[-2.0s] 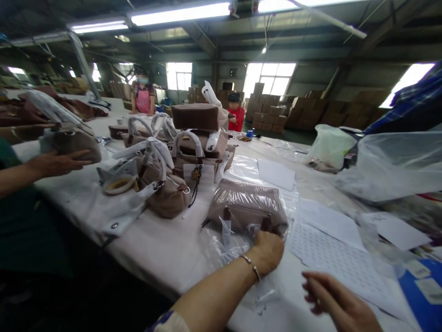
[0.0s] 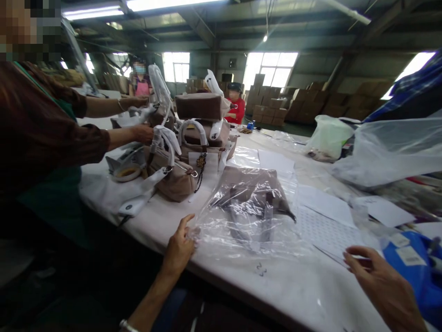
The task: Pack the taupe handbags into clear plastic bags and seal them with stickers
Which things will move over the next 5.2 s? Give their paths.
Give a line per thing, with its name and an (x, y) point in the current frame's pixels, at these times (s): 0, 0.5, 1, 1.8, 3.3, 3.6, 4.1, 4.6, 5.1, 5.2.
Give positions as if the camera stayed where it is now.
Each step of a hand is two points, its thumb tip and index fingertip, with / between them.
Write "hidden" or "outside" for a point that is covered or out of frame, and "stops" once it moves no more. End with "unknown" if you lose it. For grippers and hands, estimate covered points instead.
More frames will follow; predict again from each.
left hand: (196, 233)/(194, 219) (204, 245)/(202, 231) unknown
right hand: (340, 257)/(343, 252) (322, 250)/(328, 247) (355, 281)/(358, 277) (278, 304)/(273, 300) (210, 294)/(207, 254) (212, 290)/(205, 258) (233, 215)/(234, 222) (246, 195)/(247, 198) (253, 196)/(252, 199) (253, 196)/(253, 199)

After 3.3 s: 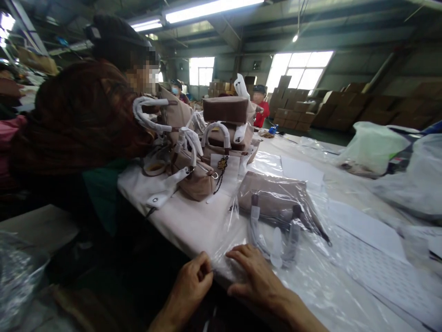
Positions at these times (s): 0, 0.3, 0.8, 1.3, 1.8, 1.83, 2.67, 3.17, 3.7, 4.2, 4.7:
taupe handbag with wrapped handles: (276, 203) (276, 203) (276, 203) (276, 203) (281, 195) (281, 195) (276, 196) (281, 195) stops
clear plastic bag: (273, 232) (273, 233) (280, 225) (279, 224) (278, 222) (278, 222) (276, 222) (277, 221) (278, 221) (277, 222) (279, 225)
left hand: (208, 270)/(206, 276) (217, 254)/(213, 245) (233, 222)/(235, 205) (249, 204)/(249, 204) (264, 206)/(264, 205) (264, 207)/(263, 207) (239, 202)/(233, 206) (262, 202)/(263, 201) (264, 199)/(267, 194) stops
right hand: (228, 300)/(225, 258) (229, 296)/(223, 261) (255, 223)/(256, 230) (270, 203)/(269, 206) (277, 205)/(275, 207) (277, 205)/(276, 208) (272, 206)/(275, 213) (278, 204)/(277, 210) (299, 200)/(306, 187) (299, 203)/(303, 193) outside

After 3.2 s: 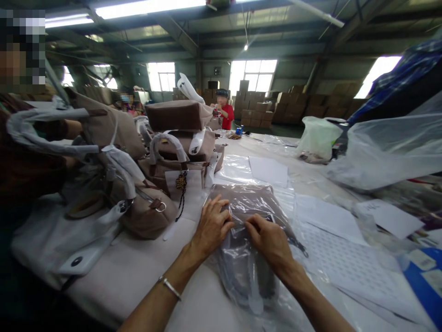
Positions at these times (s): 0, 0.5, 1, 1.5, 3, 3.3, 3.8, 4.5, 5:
taupe handbag with wrapped handles: (249, 212) (250, 210) (250, 211) (248, 209) (244, 207) (245, 206) (249, 213) (252, 219) (262, 229)
clear plastic bag: (250, 243) (253, 240) (253, 243) (255, 246) (247, 241) (248, 241) (252, 244) (241, 251) (239, 253)
left hand: (231, 224)/(232, 222) (233, 218)/(235, 211) (232, 220)/(238, 208) (235, 217)/(237, 206) (234, 222)/(237, 209) (233, 222)/(236, 210) (234, 222)/(237, 207) (242, 226)/(242, 224) outside/(231, 331)
right hand: (248, 223)/(248, 229) (268, 211)/(274, 194) (269, 215)/(271, 200) outside (247, 226)/(247, 223) (247, 222)/(256, 219) (267, 189)/(276, 178) (280, 213)/(291, 228) (241, 290)/(236, 282)

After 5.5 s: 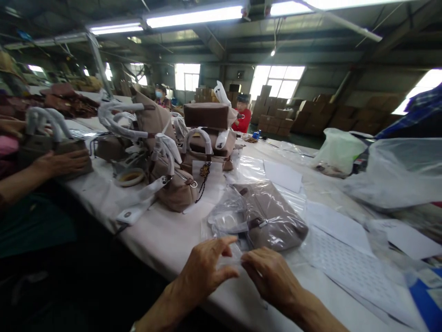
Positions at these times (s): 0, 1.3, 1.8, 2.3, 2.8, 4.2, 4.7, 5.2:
left hand: (239, 274)/(234, 247) (234, 253)/(234, 255) (232, 234)/(230, 239) (235, 217)/(230, 228) (246, 210)/(245, 209) (242, 203)/(241, 209) stops
right hand: (246, 264)/(245, 272) (239, 249)/(240, 260) (239, 246)/(241, 241) (251, 214)/(250, 219) (249, 204)/(249, 206) (249, 200)/(248, 204) (268, 195)/(266, 191) unknown

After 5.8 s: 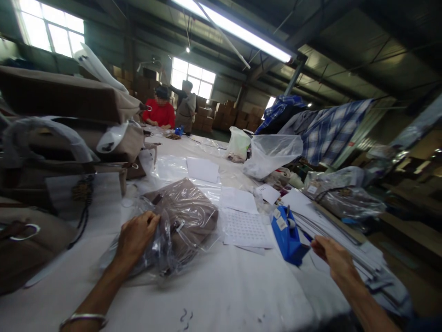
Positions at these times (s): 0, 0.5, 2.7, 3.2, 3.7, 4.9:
taupe handbag with wrapped handles: (183, 218) (190, 218) (195, 213) (199, 210) stops
clear plastic bag: (171, 231) (180, 229) (183, 225) (186, 222) stops
left hand: (157, 215)/(155, 225) (158, 217)/(157, 223) (190, 218)/(186, 204) (220, 238)/(221, 216) (216, 230)/(219, 217) (218, 234)/(220, 217)
right hand: (310, 237)/(312, 240) (268, 243)/(272, 248) (305, 241)/(302, 244) unknown

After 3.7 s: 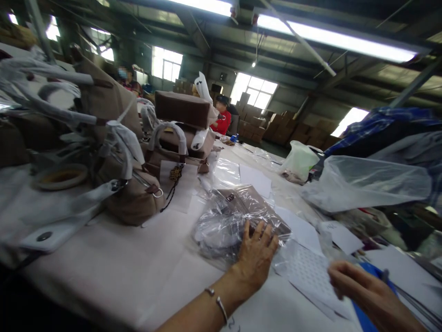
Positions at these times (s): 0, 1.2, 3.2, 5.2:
taupe handbag with wrapped handles and tag: (133, 196) (133, 196) hidden (212, 258)
right hand: (329, 270)/(322, 283) (243, 207)/(249, 186) unknown

